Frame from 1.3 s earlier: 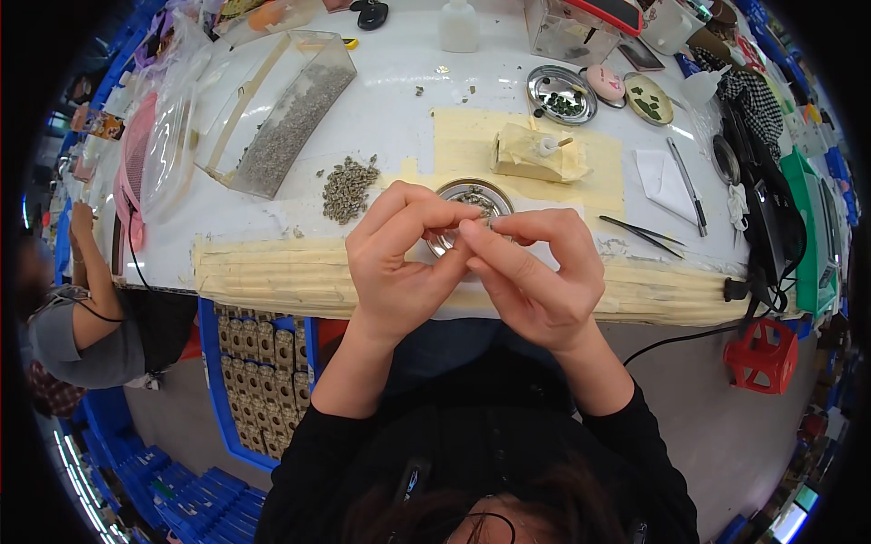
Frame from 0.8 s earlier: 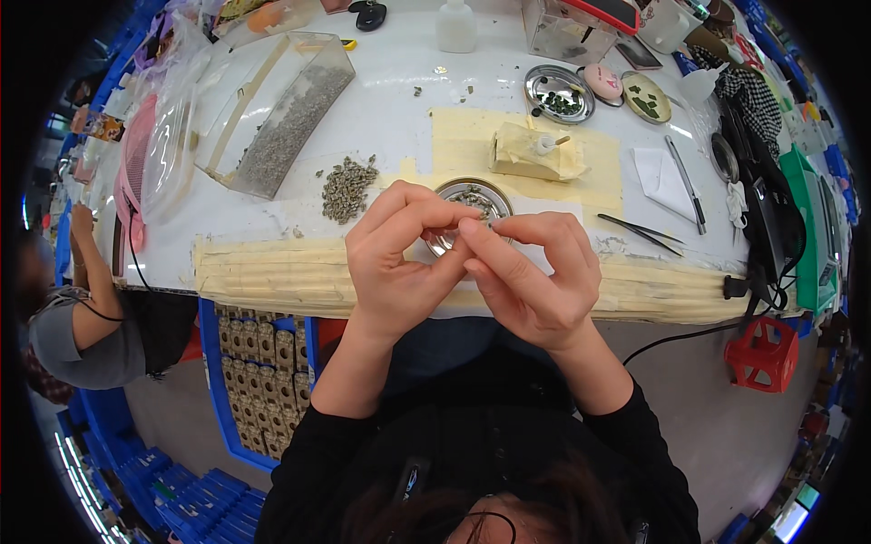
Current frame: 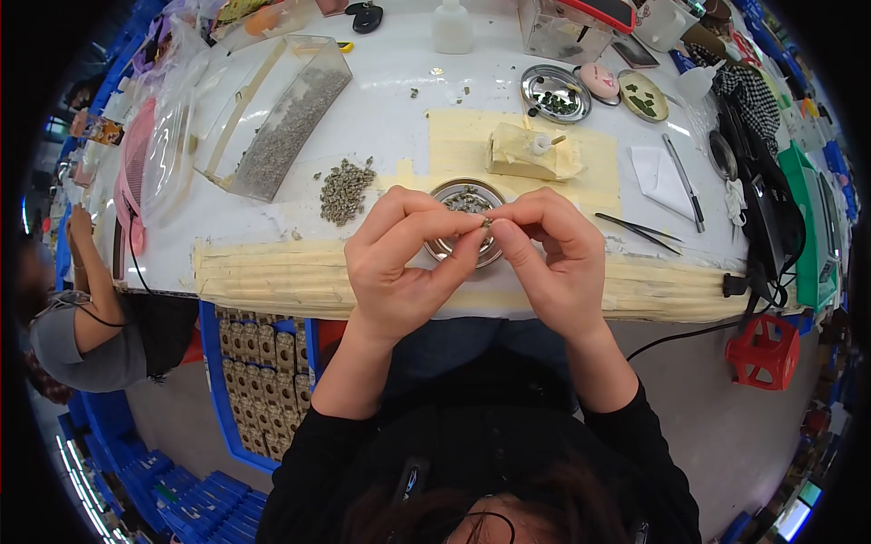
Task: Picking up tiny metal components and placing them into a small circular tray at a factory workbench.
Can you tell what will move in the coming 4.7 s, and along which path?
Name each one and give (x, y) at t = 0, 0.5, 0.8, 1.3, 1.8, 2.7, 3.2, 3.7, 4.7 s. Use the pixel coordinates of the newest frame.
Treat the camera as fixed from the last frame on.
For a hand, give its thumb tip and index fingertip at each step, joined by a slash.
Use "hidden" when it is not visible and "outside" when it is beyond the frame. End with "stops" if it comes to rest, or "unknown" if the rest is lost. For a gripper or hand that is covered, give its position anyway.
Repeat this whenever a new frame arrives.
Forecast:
right hand: (494, 230)/(489, 216) (485, 241)/(480, 208) (492, 234)/(489, 208) (485, 235)/(483, 200) (493, 230)/(486, 215) (487, 239)/(479, 221) (490, 235)/(490, 213) (475, 246)/(473, 212) (492, 238)/(488, 212)

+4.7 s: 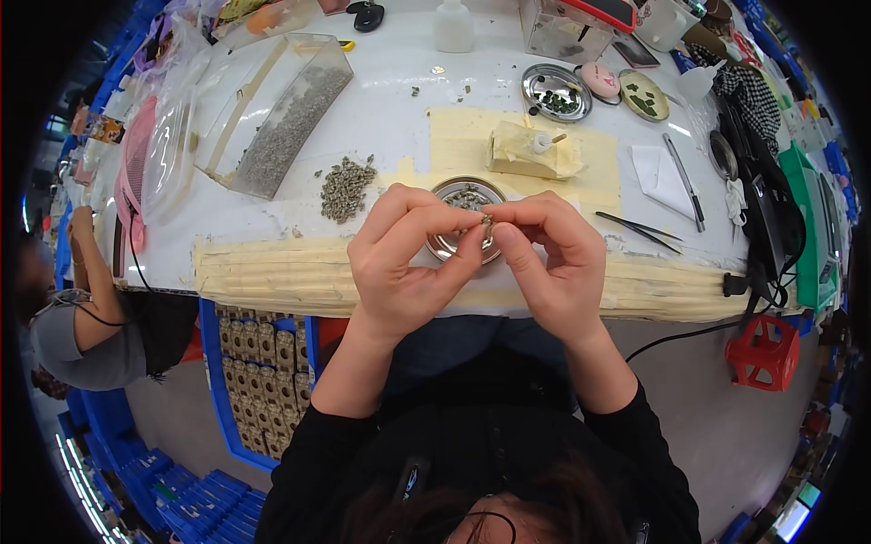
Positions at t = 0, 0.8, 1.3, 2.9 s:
right hand: (493, 236)/(489, 209) (473, 247)/(475, 217) (493, 233)/(486, 205) (495, 233)/(484, 212)

